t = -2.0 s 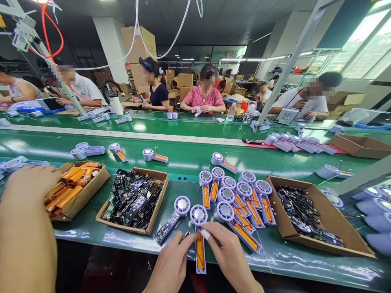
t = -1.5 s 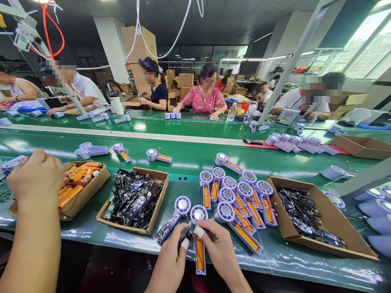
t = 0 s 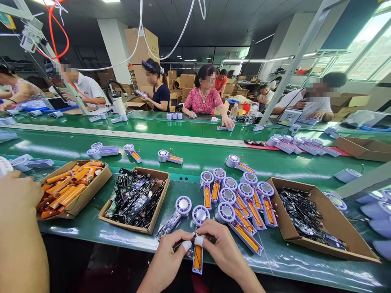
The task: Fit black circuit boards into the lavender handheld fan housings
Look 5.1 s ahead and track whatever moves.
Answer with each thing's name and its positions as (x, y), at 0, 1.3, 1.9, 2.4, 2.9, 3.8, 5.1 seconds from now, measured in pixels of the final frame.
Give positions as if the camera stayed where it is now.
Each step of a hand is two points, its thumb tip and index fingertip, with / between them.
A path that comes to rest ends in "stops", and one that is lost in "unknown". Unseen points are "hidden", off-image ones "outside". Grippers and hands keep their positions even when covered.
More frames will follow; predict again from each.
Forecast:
lavender fan housing: (199, 236) (198, 236) (201, 236) (195, 235) (202, 239) (202, 232) (199, 225)
black circuit board: (183, 243) (213, 259) (220, 258) (212, 258) (204, 258) (213, 257) (200, 250)
left hand: (192, 240)/(199, 240) (199, 240)/(197, 231) (204, 235)/(200, 228) (198, 232)/(193, 227) (202, 238)/(199, 234) (202, 236)/(197, 224) (197, 228)/(193, 218)
right hand: (198, 237)/(193, 240) (208, 235)/(203, 234) (209, 236)/(209, 231) (214, 241)/(207, 244) (214, 266)/(216, 273) (207, 244)/(205, 253) (205, 267)/(200, 230)

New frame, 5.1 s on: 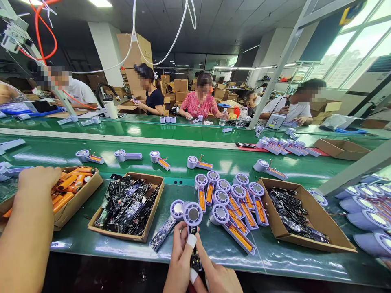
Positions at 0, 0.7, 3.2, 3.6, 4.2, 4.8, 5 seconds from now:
lavender fan housing: (194, 230) (199, 228) (199, 217) (196, 219) (194, 223) stops
black circuit board: (195, 256) (203, 240) (202, 228) (199, 230) (198, 234) stops
left hand: (192, 232)/(189, 223) (194, 234)/(195, 231) unknown
right hand: (201, 273)/(195, 234) (207, 254)/(205, 229) (197, 239)/(199, 217) (201, 246)/(200, 221) (203, 246)/(197, 226) stops

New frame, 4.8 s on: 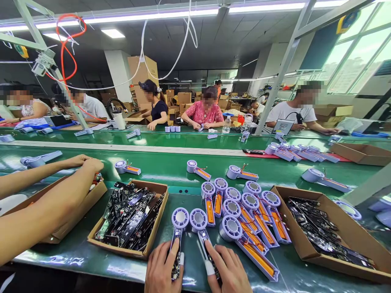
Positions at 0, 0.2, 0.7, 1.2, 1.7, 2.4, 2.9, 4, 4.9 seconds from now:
left hand: (177, 258)/(178, 239) (178, 257)/(178, 239) (178, 257)/(178, 239) (177, 255)/(178, 237) (178, 257)/(180, 237) (180, 258)/(180, 238) (175, 262)/(176, 238) (167, 263)/(172, 237) (166, 265)/(171, 245)

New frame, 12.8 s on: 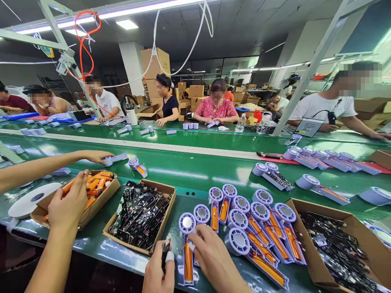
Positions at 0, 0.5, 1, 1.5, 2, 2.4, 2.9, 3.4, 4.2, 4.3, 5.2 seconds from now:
black circuit board: (166, 252) (175, 252) (188, 248) (167, 252) (170, 258) (176, 255) (172, 258) (179, 256) (179, 257) (178, 254) (177, 250)
left hand: (169, 252)/(173, 245) (183, 243)/(185, 251) (188, 247)/(194, 244) (182, 247)/(182, 251) (178, 246)/(181, 254) (184, 251)/(185, 266) (181, 253)/(184, 264) (177, 262)/(184, 259) (176, 259)/(182, 270) (176, 259)/(183, 264) (175, 263)/(183, 258)
right hand: (201, 247)/(187, 239) (198, 240)/(192, 238) (198, 241)/(192, 238) (194, 259)/(180, 248) (192, 250)/(183, 249) (191, 253)/(181, 254) (189, 253)/(182, 257) (189, 252)/(182, 256) (189, 255)/(184, 260) (190, 254)/(183, 257) (187, 248)/(186, 246)

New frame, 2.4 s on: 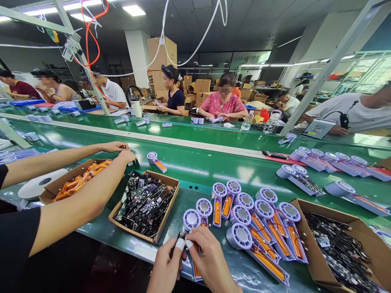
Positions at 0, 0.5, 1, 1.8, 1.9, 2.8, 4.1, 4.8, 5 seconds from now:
left hand: (188, 240)/(187, 254) (184, 242)/(186, 252) (180, 250)/(186, 247) (180, 247)/(184, 257) (179, 246)/(186, 252) (178, 250)/(186, 247) (178, 252)/(183, 239) (172, 251)/(185, 238) (173, 249)/(186, 237)
right hand: (194, 243)/(185, 242) (192, 242)/(185, 245) (191, 241)/(184, 244) (192, 244)/(187, 248) (193, 244)/(186, 245) (191, 237)/(189, 235) (192, 241)/(184, 240) (194, 239)/(184, 236) (192, 240)/(183, 242)

